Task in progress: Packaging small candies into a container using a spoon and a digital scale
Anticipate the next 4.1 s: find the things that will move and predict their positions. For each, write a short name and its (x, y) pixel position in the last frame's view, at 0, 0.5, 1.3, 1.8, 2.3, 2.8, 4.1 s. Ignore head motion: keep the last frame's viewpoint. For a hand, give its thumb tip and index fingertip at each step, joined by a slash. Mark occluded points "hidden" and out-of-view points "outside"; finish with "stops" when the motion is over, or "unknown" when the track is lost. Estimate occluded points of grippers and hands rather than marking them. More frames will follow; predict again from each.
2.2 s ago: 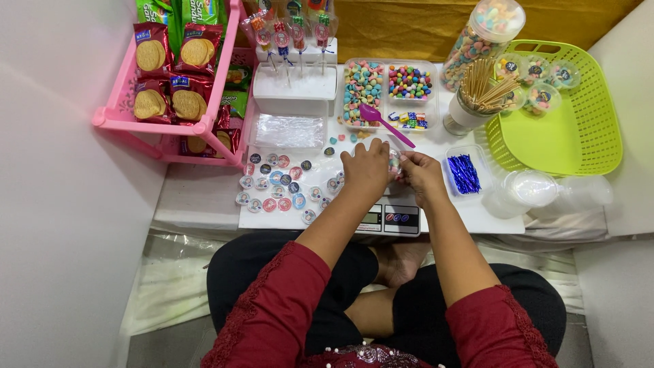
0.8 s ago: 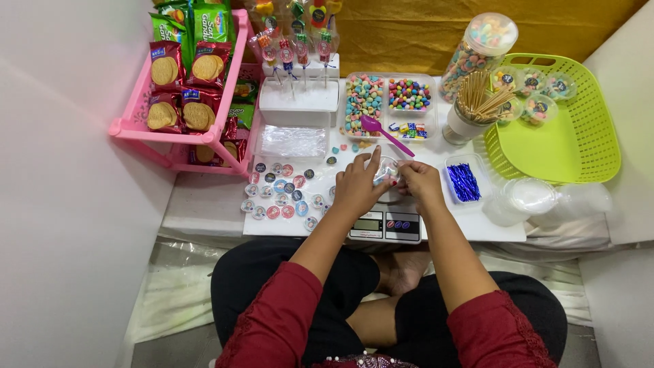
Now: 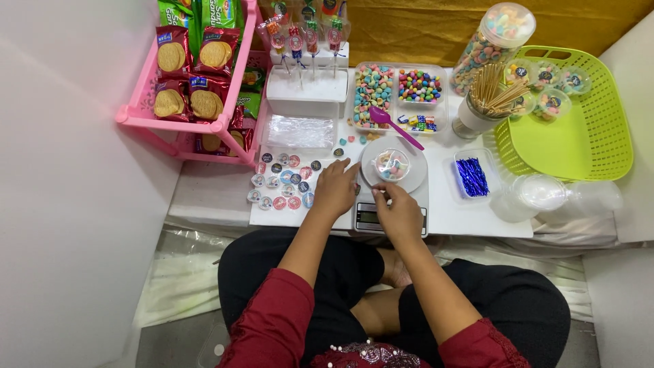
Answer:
clear sheet of round stickers: (319, 184) (319, 188) (312, 187) (358, 212) stops
left hand: (352, 183)/(359, 164) (355, 186)/(359, 166) (375, 175)/(385, 152) (366, 174)/(372, 153) (364, 174)/(369, 148) (368, 174)/(373, 150) (370, 177)/(370, 148)
right hand: (376, 191)/(374, 189) (362, 194)/(365, 193) (376, 185)/(373, 181) (377, 182)/(374, 174) (366, 191)/(373, 174) (372, 187)/(375, 177) (376, 183)/(377, 178)

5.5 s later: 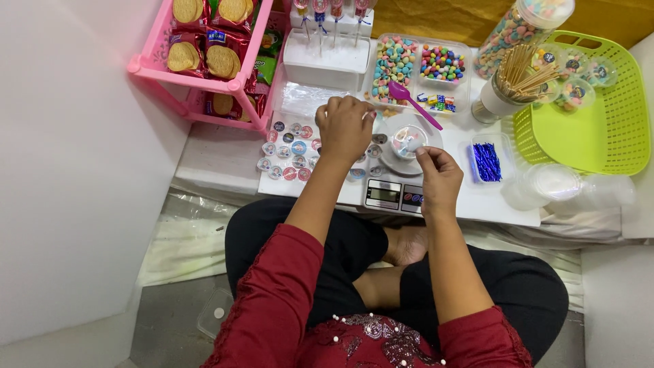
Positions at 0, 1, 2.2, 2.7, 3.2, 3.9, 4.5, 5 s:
clear sheet of round stickers: (365, 155) (338, 163) (338, 163) (338, 163) (338, 163) (338, 163) (338, 166) (331, 158)
round black sticker: (420, 151) (410, 151) (410, 140) (409, 142) (411, 143) (413, 140) (413, 142) hidden
left hand: (369, 118)/(371, 113) (400, 151)/(405, 132) (397, 154)/(402, 135) (402, 154)/(400, 147) (402, 155)/(403, 140) (394, 165)/(373, 128) (345, 155)/(353, 141) (415, 160)/(422, 126)
right hand: (418, 150)/(417, 148) (411, 157)/(418, 155) (418, 142)/(420, 142) (415, 141)/(421, 134) stops

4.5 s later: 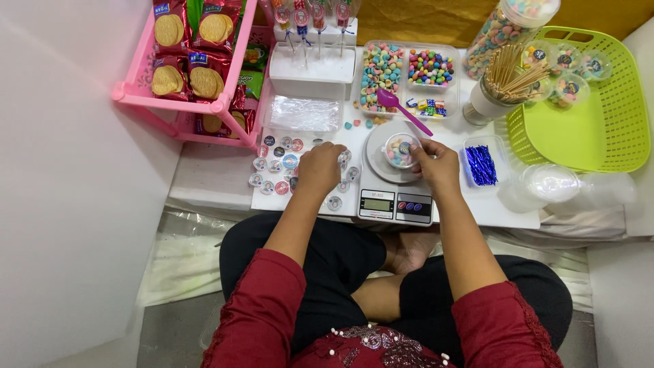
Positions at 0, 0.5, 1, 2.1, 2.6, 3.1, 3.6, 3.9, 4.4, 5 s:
clear lidded cup full of pastel candies: (402, 151) (410, 150) (407, 152) (406, 153) (406, 149) (399, 147) (398, 148) (403, 148) (427, 150) (624, 73)
round black sticker: (405, 148) hidden hidden hidden hidden (407, 141) (406, 142) (413, 142) (449, 144) outside
left hand: (337, 165)/(344, 150) (408, 167)/(412, 133) (404, 167)/(408, 126) (403, 164)/(408, 133) (406, 163)/(407, 128) (406, 169)/(395, 123) (399, 170)/(389, 126) (402, 171)/(390, 121) (408, 180)/(394, 125) (401, 179)/(393, 148)
right hand: (413, 147)/(416, 143) (410, 146)/(415, 141) (407, 154)/(411, 146) (411, 148)/(412, 146) (412, 147)/(412, 144) (422, 146)/(419, 144) (416, 150)/(414, 149) (418, 150)/(416, 147) (430, 153)/(435, 148) (611, 90)/(607, 93)

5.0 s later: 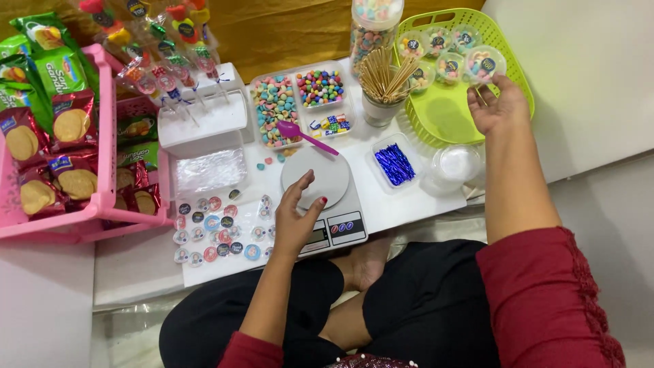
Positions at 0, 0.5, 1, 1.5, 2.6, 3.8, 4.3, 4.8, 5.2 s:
clear lidded cup full of pastel candies: (484, 65) (503, 86) (497, 78) stops
round black sticker: (488, 64) (507, 83) (501, 76) stops
clear plastic cup with open hinged lid: hidden hidden hidden hidden (524, 123) (359, 148) (343, 149) (324, 168) (321, 170)
purple plastic spoon: (307, 137) (307, 137) (307, 137) (307, 137) (307, 137) (307, 137) (307, 137) (316, 109) (315, 109)
left hand: (324, 200)/(309, 173) (318, 216)/(310, 193) (318, 216)/(314, 195) (321, 200)/(319, 180) (355, 185)/(356, 163) (333, 159)/(330, 138) (306, 158)/(309, 161) (305, 170)/(308, 165) (301, 173)/(300, 161)
right hand: (495, 75)/(495, 77) (510, 89)/(506, 92) (513, 95)/(508, 100) (522, 100)/(519, 94) (519, 124)/(538, 101) (374, 125)/(367, 134) (356, 138)/(357, 129) (357, 102)/(358, 102) (346, 102)/(340, 101)

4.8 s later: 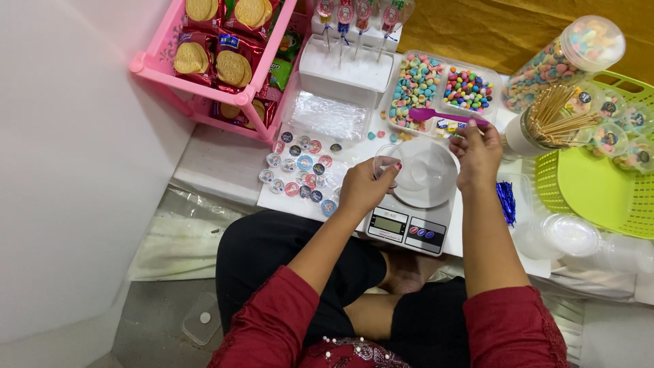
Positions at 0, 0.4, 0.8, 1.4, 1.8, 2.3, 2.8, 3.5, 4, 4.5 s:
clear plastic cup with open hinged lid: (415, 176) (413, 178) (416, 175) (419, 175) (414, 174) (414, 176) (414, 169) (416, 167) (414, 165) (411, 162)
purple plastic spoon: (446, 117) (441, 115) (444, 116) (446, 123) (458, 124) (455, 170) (462, 114) (446, 110) (448, 121) (475, 143)
left hand: (395, 170)/(398, 165) (393, 172)/(393, 159) (392, 172)/(387, 152) (394, 172)/(390, 153) (390, 169)/(386, 150) (387, 165)/(383, 146) (388, 163)/(383, 144) (388, 163)/(384, 144) (389, 161)/(386, 143) (388, 158)/(384, 141)
right hand: (473, 121)/(472, 120) (459, 114)/(452, 111) (464, 117)/(454, 113) (467, 127)/(460, 121) (486, 131)/(475, 123) (476, 161)/(463, 162) (482, 117)/(473, 112) (467, 113)/(459, 110) (472, 129)/(465, 122) (508, 145)/(496, 140)

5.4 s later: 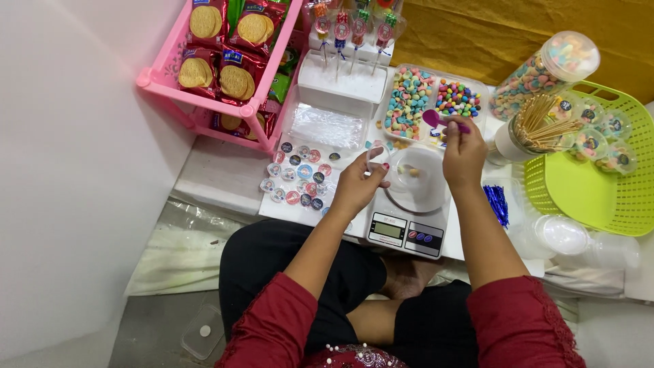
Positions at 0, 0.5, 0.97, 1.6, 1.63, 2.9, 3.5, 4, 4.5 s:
purple plastic spoon: (445, 123) (439, 119) (444, 127) (467, 153) (467, 157) (440, 126) (448, 131) (455, 137) (462, 147)
right hand: (457, 122)/(449, 121) (454, 116)/(445, 116) (466, 131)/(458, 127) (498, 157)/(487, 153) (498, 159)/(487, 155) (457, 123)/(449, 121) (467, 131)/(461, 128) (475, 138)/(468, 134) (489, 151)/(479, 146)

